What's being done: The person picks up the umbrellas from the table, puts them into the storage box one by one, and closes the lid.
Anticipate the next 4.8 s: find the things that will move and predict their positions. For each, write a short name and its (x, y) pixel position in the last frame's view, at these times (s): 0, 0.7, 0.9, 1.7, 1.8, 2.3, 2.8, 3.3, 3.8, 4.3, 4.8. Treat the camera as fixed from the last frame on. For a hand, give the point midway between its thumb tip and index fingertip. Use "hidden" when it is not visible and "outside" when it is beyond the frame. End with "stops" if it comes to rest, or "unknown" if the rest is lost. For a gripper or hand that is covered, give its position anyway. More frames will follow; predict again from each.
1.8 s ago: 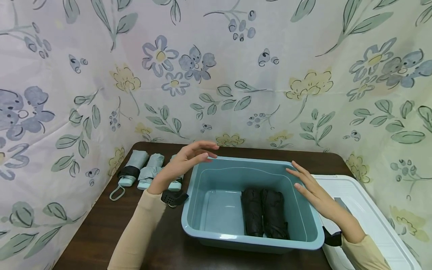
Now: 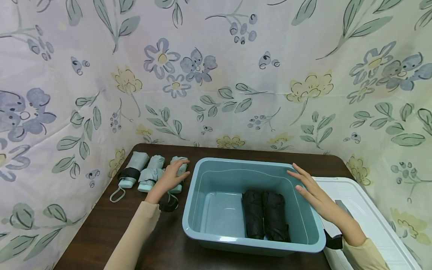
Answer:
light blue folded umbrella: (178, 175) (178, 175) (178, 175) (178, 175) (178, 175) (178, 172) (178, 169) (176, 167) (176, 164) (179, 159) (182, 157)
left hand: (188, 168) (188, 169) (186, 170) (187, 171) (187, 171) (186, 169) (183, 165) (179, 162) (178, 159) (179, 152) (181, 147)

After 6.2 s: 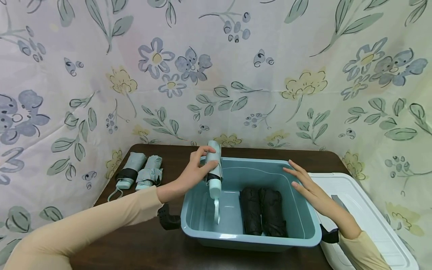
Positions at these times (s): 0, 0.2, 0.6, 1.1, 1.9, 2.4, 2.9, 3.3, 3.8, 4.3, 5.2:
light blue folded umbrella: (214, 167) (220, 171) (232, 173) (241, 188) (240, 199) (239, 205) (238, 208) stops
left hand: (215, 156) (222, 161) (235, 164) (244, 178) (242, 189) (244, 194) (241, 198) (242, 199) (249, 196) (253, 187) (244, 179)

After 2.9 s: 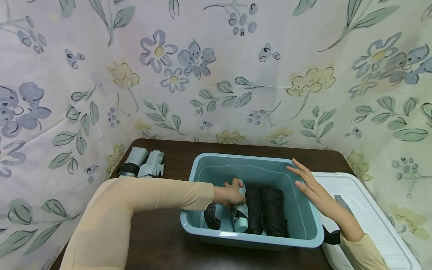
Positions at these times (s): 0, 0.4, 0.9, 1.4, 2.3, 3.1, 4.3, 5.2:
left hand: (242, 197) (244, 197) (251, 194) (255, 186) (246, 178) (217, 167) (185, 161) (172, 168)

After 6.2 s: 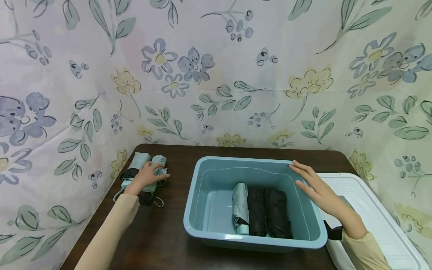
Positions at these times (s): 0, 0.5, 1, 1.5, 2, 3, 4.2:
light blue folded umbrella: (155, 172) (154, 171) (154, 172) (151, 174) (151, 176) (160, 173) (176, 167)
left hand: (164, 171) (164, 173) (161, 173) (157, 172) (155, 169) (160, 163) (175, 154)

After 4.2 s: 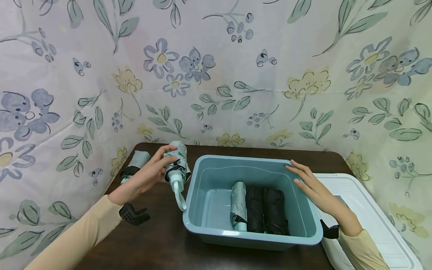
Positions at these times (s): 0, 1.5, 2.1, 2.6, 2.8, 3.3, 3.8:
light blue folded umbrella: (177, 164) (218, 177) (228, 187) (229, 194) (231, 197) (230, 201) (228, 204)
left hand: (175, 152) (223, 167) (234, 177) (237, 186) (238, 189) (238, 193) (237, 194)

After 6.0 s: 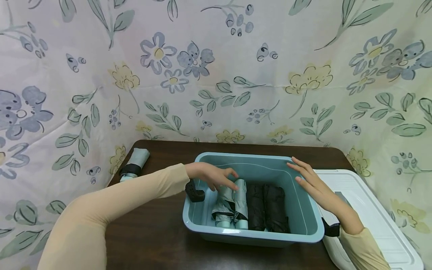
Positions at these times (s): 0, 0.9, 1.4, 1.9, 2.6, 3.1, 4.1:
left hand: (238, 183) (230, 168) (219, 161) (208, 159) (184, 159) (167, 165) (150, 169)

